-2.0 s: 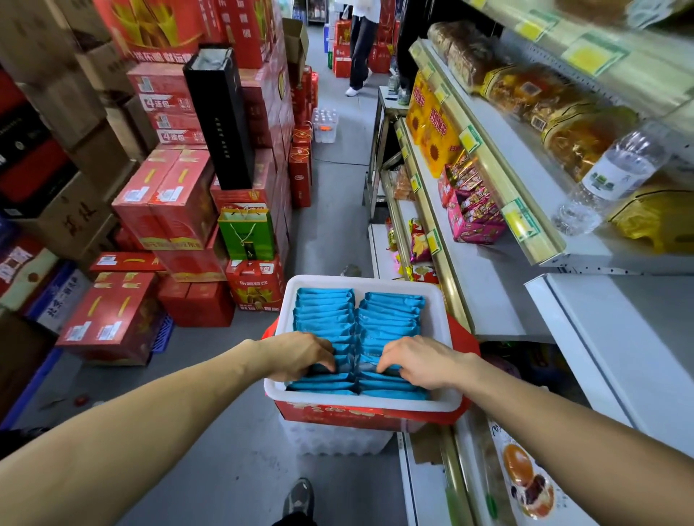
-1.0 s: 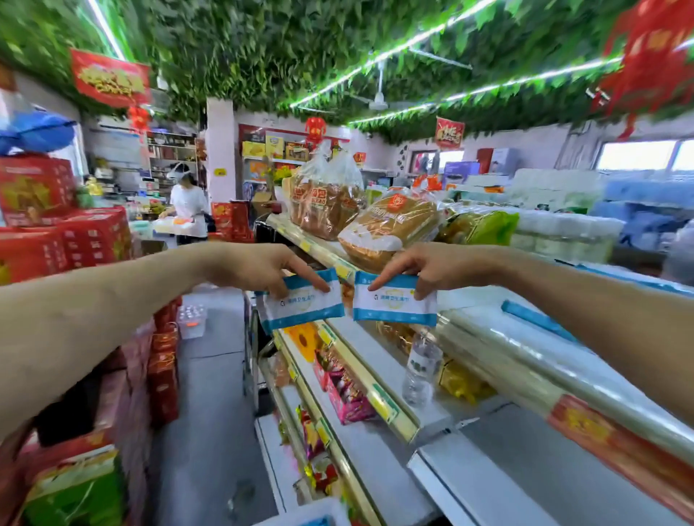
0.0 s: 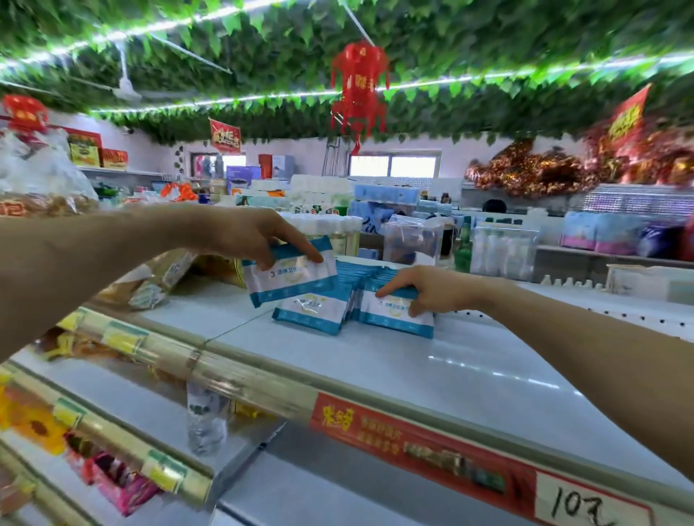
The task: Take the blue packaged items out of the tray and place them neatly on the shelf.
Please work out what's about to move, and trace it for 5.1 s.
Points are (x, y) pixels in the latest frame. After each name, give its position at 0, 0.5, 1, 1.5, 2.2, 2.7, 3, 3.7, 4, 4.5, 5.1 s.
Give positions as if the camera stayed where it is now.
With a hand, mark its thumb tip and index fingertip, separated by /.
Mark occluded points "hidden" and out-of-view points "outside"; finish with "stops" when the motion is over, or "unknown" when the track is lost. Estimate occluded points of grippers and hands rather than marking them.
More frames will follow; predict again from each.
blue and white wipes pack: (291, 271) (322, 267) (390, 317) (389, 310) (387, 319) stops
blue and white wipes pack: hidden hidden hidden hidden hidden hidden hidden outside outside (34, 498) (351, 294)
blue and white wipes pack: hidden hidden hidden hidden hidden hidden hidden outside outside outside (249, 278)
left hand: (268, 265)/(322, 259) (297, 261)/(348, 252) (364, 297)/(410, 313) (366, 291)/(413, 306) (252, 280)/(270, 269) outside outside outside outside outside (237, 267)/(276, 269)
right hand: (412, 313)/(379, 295) (408, 306)/(384, 284) (491, 289)/(466, 265) (503, 290)/(477, 268) (320, 292)/(301, 277) (11, 492)/(3, 468) outside outside outside (99, 459)/(9, 503) (378, 291)/(337, 290)

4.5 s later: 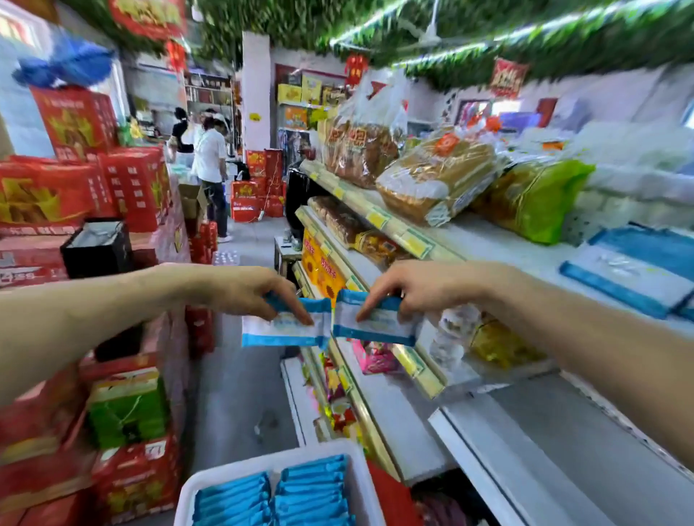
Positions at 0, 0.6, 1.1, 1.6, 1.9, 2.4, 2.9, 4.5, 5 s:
blue and white wipes pack: (374, 319) outside outside outside outside hidden hidden hidden hidden
blue and white wipes pack: (286, 323) (563, 215) (588, 236) (594, 235) outside outside outside hidden hidden
left hand: (269, 316)/(310, 320) (554, 199)/(611, 209) (580, 218)/(635, 234) (584, 218)/(643, 232) (690, 251)/outside outside outside outside outside
right hand: (401, 318)/(358, 316) outside outside outside outside outside outside outside outside

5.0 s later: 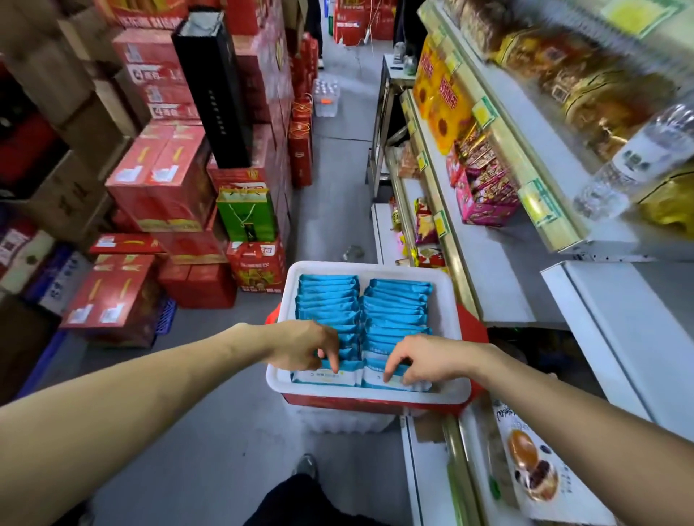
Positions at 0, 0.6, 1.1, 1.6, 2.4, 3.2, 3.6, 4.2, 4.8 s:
blue and white wipes pack: (395, 373) (397, 368) (432, 212) outside hidden hidden hidden hidden hidden
blue and white wipes pack: (327, 373) (330, 292) (334, 200) outside hidden hidden hidden hidden hidden
right hand: (405, 376)/(385, 378) (410, 367)/(383, 366) (452, 198)/(410, 197) outside unknown

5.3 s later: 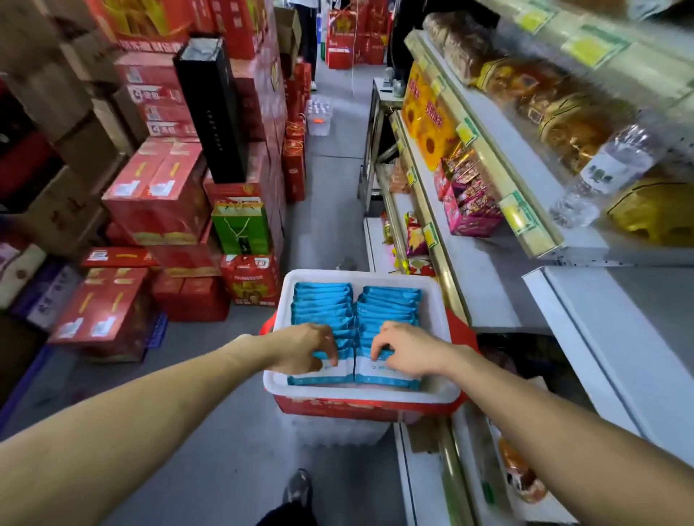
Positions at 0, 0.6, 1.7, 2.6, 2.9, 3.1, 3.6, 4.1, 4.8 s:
blue and white wipes pack: (387, 369) (391, 373) outside hidden hidden hidden hidden hidden hidden
blue and white wipes pack: (321, 368) (326, 368) outside outside hidden hidden hidden hidden hidden
left hand: (318, 364)/(333, 366) (319, 349)/(339, 363) outside unknown
right hand: (392, 359)/(374, 361) (402, 354)/(372, 361) outside unknown

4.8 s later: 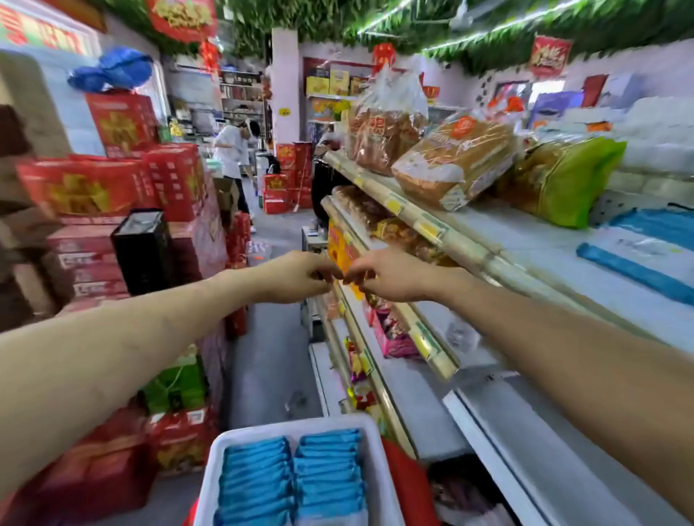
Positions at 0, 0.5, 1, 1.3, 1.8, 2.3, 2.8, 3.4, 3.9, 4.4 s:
blue and white wipes pack: hidden outside outside outside (334, 426) (475, 211) outside outside hidden hidden
blue and white wipes pack: hidden outside outside outside (258, 430) (379, 206) outside outside outside outside
left hand: (320, 295)/(336, 288) (254, 509)/(270, 505) outside outside (254, 414)/(282, 425) (363, 203)/(401, 206) outside outside outside outside
right hand: (362, 294)/(346, 293) (333, 497)/(318, 500) outside outside (353, 408)/(321, 419) (489, 213)/(451, 206) outside outside outside outside

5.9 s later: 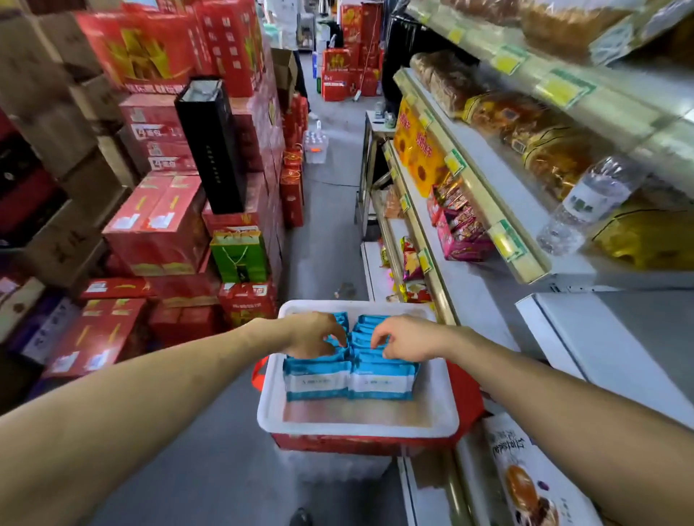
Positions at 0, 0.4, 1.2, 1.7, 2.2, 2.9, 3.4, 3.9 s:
blue and white wipes pack: (382, 382) (379, 383) (387, 339) (524, 112) outside hidden hidden hidden
blue and white wipes pack: (317, 381) (317, 383) (320, 337) (405, 94) outside hidden hidden hidden
left hand: (334, 349)/(344, 345) (314, 380)/(328, 379) (315, 325)/(337, 342) (393, 90)/(428, 101) outside unknown
right hand: (387, 350)/(374, 347) (391, 375)/(372, 378) (412, 334)/(377, 344) (565, 88)/(491, 107) unknown

